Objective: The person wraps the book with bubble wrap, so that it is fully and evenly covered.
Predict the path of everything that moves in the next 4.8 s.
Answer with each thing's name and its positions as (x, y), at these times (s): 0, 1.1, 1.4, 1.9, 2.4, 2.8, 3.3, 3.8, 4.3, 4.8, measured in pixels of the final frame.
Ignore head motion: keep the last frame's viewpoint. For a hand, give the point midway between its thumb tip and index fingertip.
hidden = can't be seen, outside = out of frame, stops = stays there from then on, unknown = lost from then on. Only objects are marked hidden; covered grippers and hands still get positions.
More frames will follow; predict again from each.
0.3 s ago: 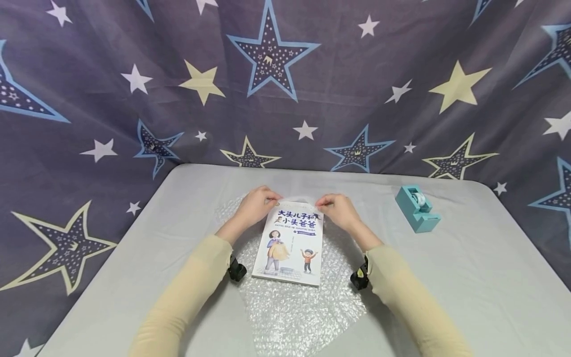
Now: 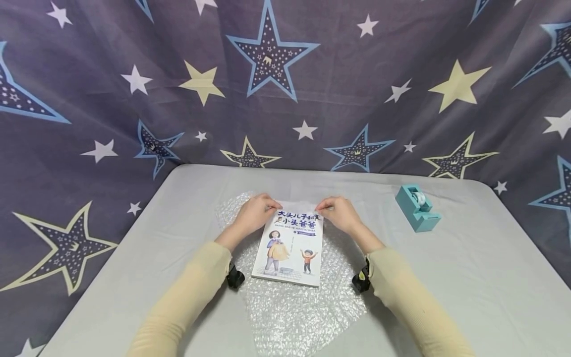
left hand: (274, 208) (271, 216) (275, 219) (276, 222) (285, 217) (286, 221) (287, 223) unknown
right hand: (312, 210) (311, 221) (308, 223) (306, 225) (306, 226) (305, 226) (306, 226) (302, 230) (305, 240) (304, 254)

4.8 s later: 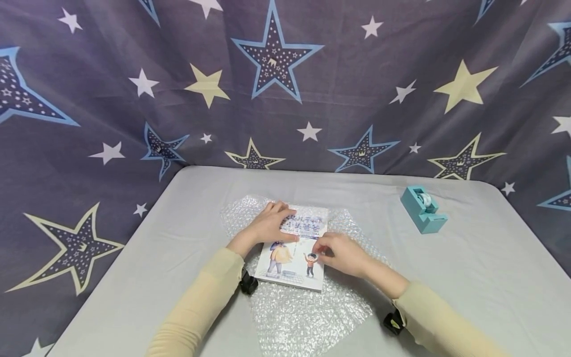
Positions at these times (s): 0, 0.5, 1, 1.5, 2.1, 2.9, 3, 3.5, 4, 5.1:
clear bubble wrap sheet: (302, 272) (302, 271) (302, 271) (302, 272) (302, 271) (301, 271) (301, 271) (301, 271) (302, 270) (303, 259)
right hand: (309, 256) (309, 275) (309, 297) (306, 321) (306, 336) (308, 340) (308, 340) (305, 336) (301, 331) (302, 294)

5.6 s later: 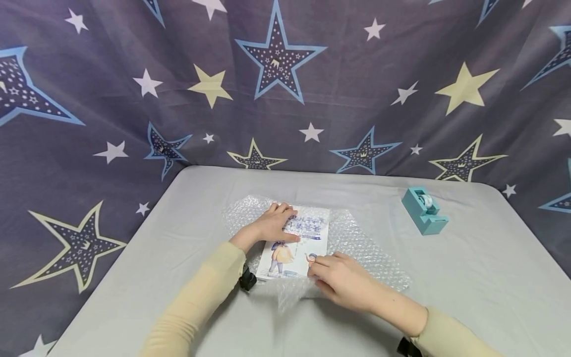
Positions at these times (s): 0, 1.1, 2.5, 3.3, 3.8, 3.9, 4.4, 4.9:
right hand: (308, 280) (312, 254) (317, 253) (312, 243) (313, 240) stops

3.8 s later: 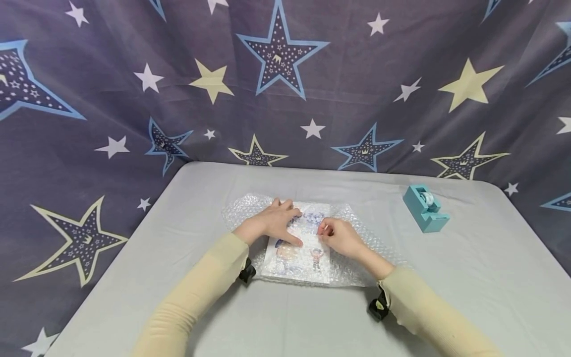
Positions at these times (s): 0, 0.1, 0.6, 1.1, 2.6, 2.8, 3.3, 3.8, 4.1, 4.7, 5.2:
right hand: (314, 236) (312, 236) (311, 233) (311, 234) (351, 233) (357, 233) (373, 236) (378, 241) (379, 243) (378, 238) (373, 233)

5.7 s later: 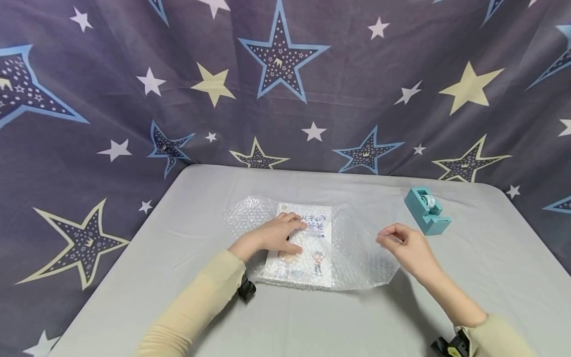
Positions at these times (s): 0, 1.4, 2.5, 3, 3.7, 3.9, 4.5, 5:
clear bubble wrap sheet: (310, 245) (296, 244) (287, 244) stops
left hand: (299, 237) (299, 237) (298, 235) (298, 237) (292, 229) (292, 224) (294, 228) (293, 228)
right hand: (372, 236) (334, 229) (301, 232) (292, 233) (285, 243) (282, 249) (279, 265) (285, 263)

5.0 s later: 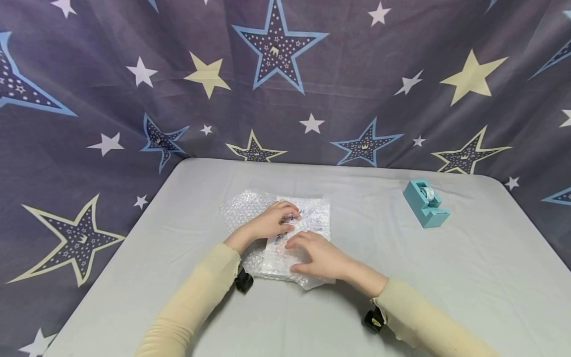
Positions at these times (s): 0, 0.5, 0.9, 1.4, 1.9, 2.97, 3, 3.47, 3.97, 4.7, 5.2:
left hand: (291, 222) (291, 213) (289, 213) (280, 212) (255, 202) (228, 207) (228, 207) (233, 208) (234, 206) (237, 204) (232, 202)
right hand: (283, 258) (298, 241) (296, 239) stops

